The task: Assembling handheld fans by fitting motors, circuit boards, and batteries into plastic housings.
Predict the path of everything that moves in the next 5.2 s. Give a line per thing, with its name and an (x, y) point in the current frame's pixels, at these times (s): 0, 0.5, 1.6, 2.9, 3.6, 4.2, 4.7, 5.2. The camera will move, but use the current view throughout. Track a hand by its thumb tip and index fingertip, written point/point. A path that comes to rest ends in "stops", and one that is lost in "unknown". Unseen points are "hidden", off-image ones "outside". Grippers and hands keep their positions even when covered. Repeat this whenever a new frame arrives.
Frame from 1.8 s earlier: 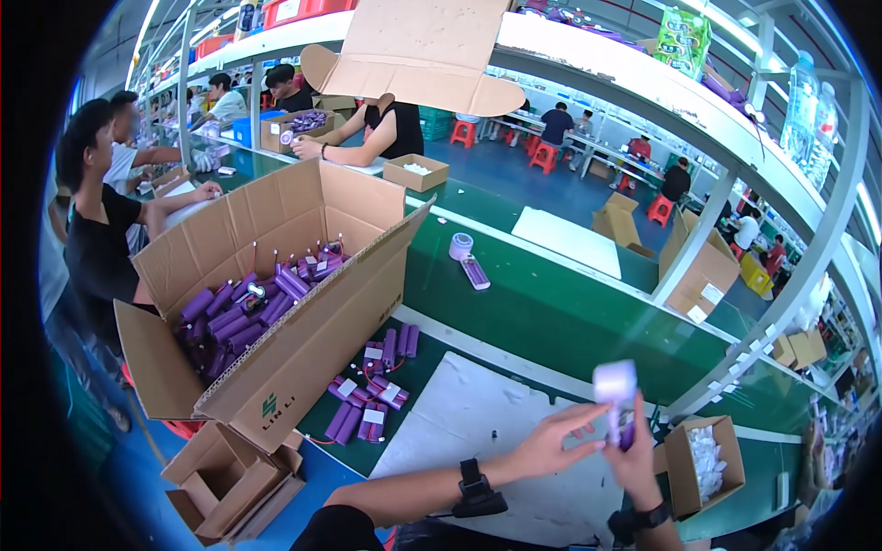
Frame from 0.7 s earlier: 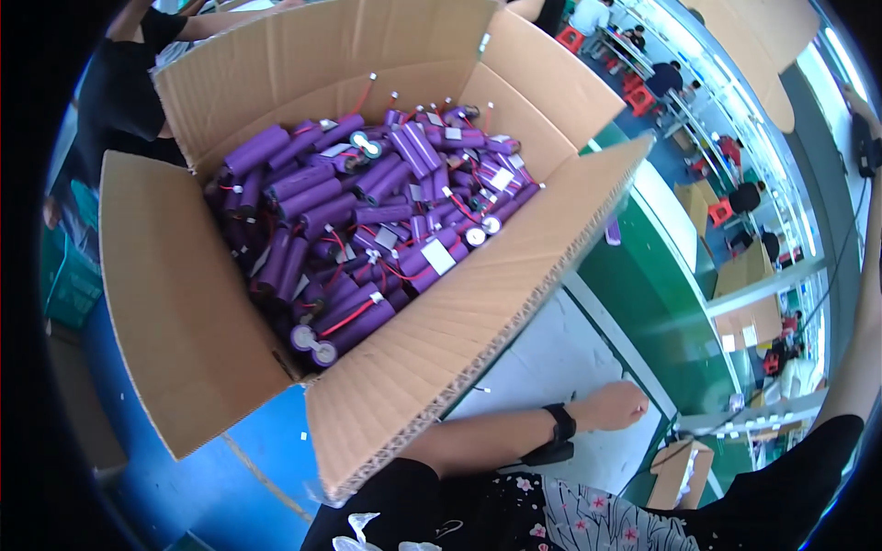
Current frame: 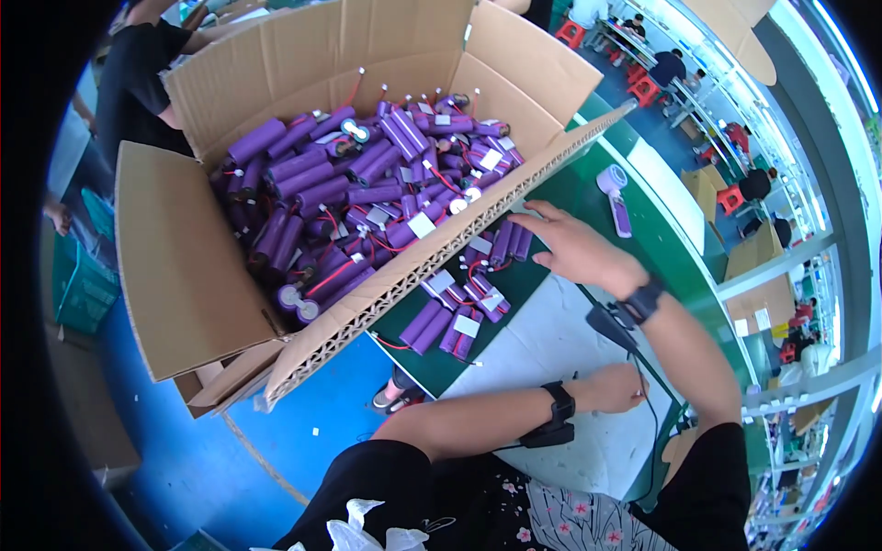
purple battery pack with red lead: (502, 244) (497, 266) (628, 335) (620, 332) (630, 320) (634, 303) (623, 280) (622, 285)
purple battery pack with red lead: (478, 248) (478, 248) (478, 248) (550, 320) (539, 252) (541, 256) stops
left hand: (635, 397)/(633, 399) (628, 388)/(624, 387) (593, 371)/(597, 364) (562, 355)/(565, 344) (556, 226)/(566, 219) (596, 270)/(594, 238) (610, 254)/(608, 245) (615, 264)/(606, 266)
right hand: (538, 251)/(520, 225) (512, 262)/(494, 250) (612, 329)/(603, 328) (605, 319)/(600, 330) (614, 308)/(607, 313) (614, 298)/(618, 296) (613, 291)/(623, 283) (603, 297)/(602, 302)

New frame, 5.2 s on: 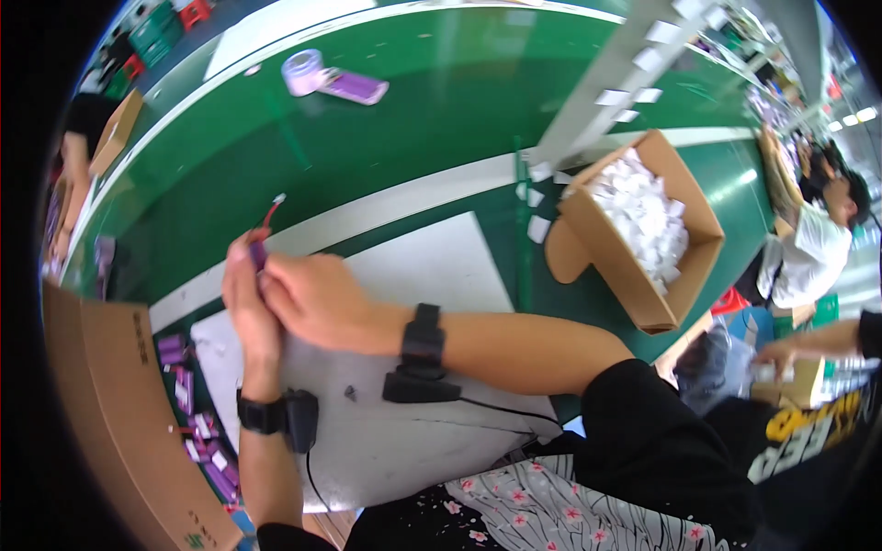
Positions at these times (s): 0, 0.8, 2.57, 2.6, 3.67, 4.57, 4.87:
purple battery pack with red lead: (258, 258) (314, 260) (297, 253) (297, 253) (294, 257) (281, 251) (255, 254)
left hand: (239, 247)/(263, 231) (302, 235)/(319, 233) (271, 229)/(299, 213) (271, 228)/(299, 212) (253, 229)/(291, 206) (238, 229)/(271, 207) (226, 231)/(241, 216)
right hand: (270, 282)/(281, 282) (322, 270)/(332, 278) (307, 260)/(316, 275) (308, 260)/(316, 275) (313, 262)/(315, 269) (309, 257)/(311, 265) (308, 264)/(307, 266)

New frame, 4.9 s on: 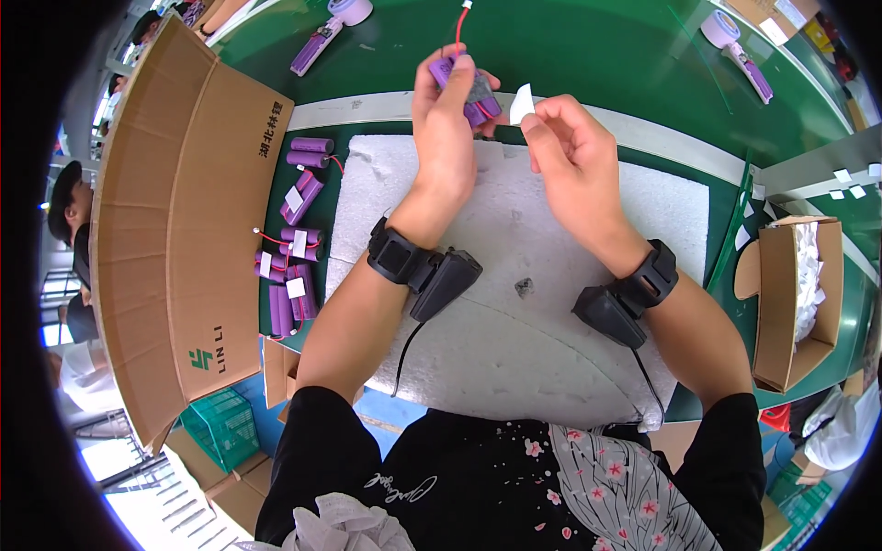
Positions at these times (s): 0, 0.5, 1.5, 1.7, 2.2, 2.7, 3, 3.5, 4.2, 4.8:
purple battery pack with red lead: (464, 91) (424, 71) (535, 88) (537, 83) (533, 85) (535, 80) (536, 83) (533, 88) stops
white adhesive backing paper: (521, 105) (640, 13) stops
left hand: (449, 51)/(462, 49) (406, 40)/(411, 35) (504, 65)/(532, 66) (513, 88)/(531, 63) (510, 91)/(525, 60) (511, 91)/(526, 59) (509, 92)/(527, 58) (510, 97)/(525, 60) (510, 95)/(530, 63) (513, 98)/(533, 68)
right hand: (525, 128)/(521, 130) (549, 101)/(556, 83) (570, 81)/(571, 81) (581, 80)/(582, 79) (579, 79)/(575, 80) (589, 74)/(576, 74) (587, 75)/(575, 74) (576, 80)/(570, 71) (563, 87)/(551, 76) (555, 91)/(551, 80)

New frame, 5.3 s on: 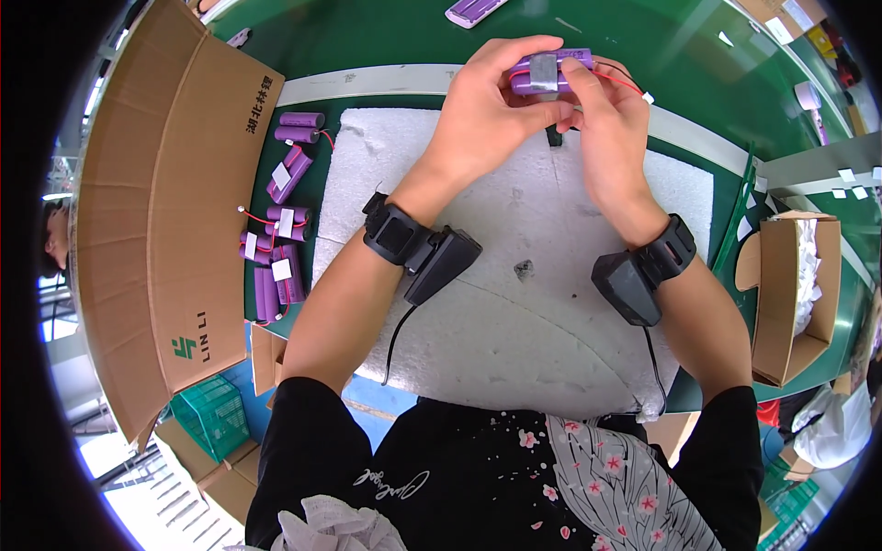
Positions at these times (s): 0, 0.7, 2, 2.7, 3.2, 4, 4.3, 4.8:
purple battery pack with red lead: (549, 72) (543, 78) (540, 82) (542, 87) (541, 86) (542, 89) (547, 88) (550, 83)
left hand: (561, 96)/(559, 51) (576, 103)/(569, 55) (571, 78)/(568, 56) (560, 71)/(562, 63) (551, 58)/(565, 66) (566, 70)/(572, 56) (550, 54)/(567, 74) (511, 26)/(563, 53)
right hand: (570, 62)/(565, 61) (579, 57)/(567, 70) (578, 60)/(564, 80) (578, 59)/(559, 79) (576, 62)/(558, 79) (578, 60)/(561, 76) (575, 58)/(558, 68) (540, 67)/(542, 64)

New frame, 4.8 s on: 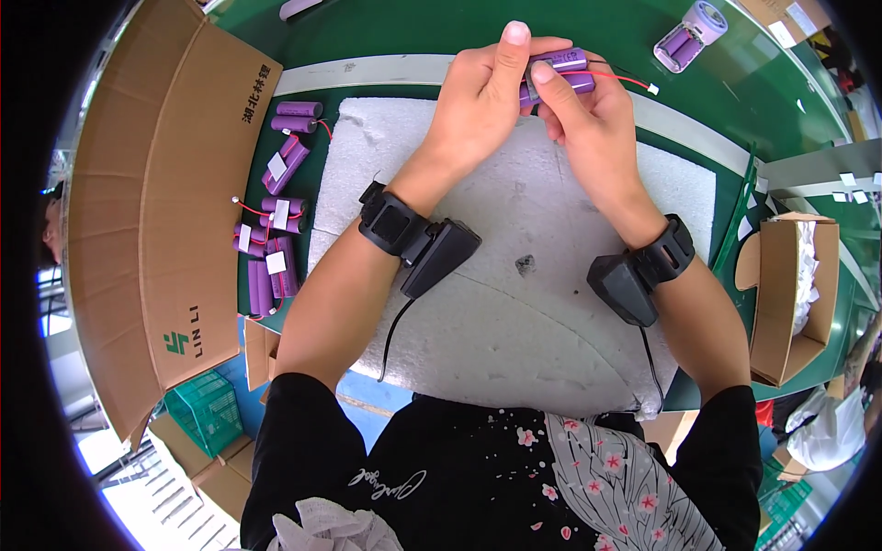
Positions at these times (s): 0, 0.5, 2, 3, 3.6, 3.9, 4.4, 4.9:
left hand: (513, 18)/(564, 47) (514, 16)/(558, 60) (520, 23)/(559, 70) (513, 21)/(541, 80) (526, 24)/(551, 79) (526, 23)/(551, 75) (539, 37)/(552, 86) (516, 18)/(547, 75)
right hand: (542, 60)/(543, 58) (534, 72)/(532, 62) (530, 72)/(544, 46) (513, 90)/(539, 51) (519, 83)/(540, 52) stops

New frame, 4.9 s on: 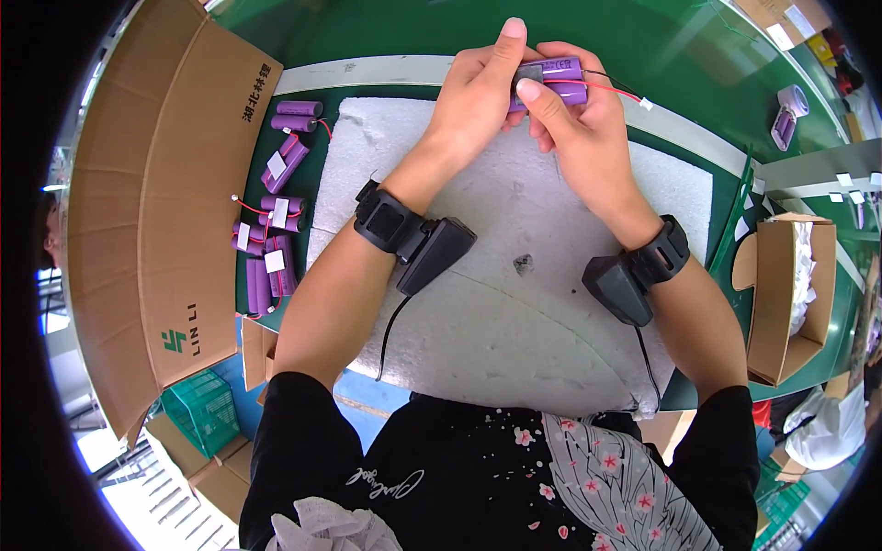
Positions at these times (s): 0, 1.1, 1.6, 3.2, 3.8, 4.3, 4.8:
purple battery pack with red lead: (546, 84) (553, 70) (550, 66) stops
left hand: (517, 19)/(546, 76) (545, 47)/(560, 63) (538, 45)/(554, 51) (537, 33)/(552, 58) (523, 52)/(548, 50) (526, 55)/(551, 51) (528, 62)/(551, 49)
right hand: (521, 82)/(534, 53) (539, 77)/(551, 39) (543, 75)/(557, 32) (554, 64)/(560, 35) (557, 61)/(560, 31) (555, 70)/(559, 38) (558, 66)/(560, 39)

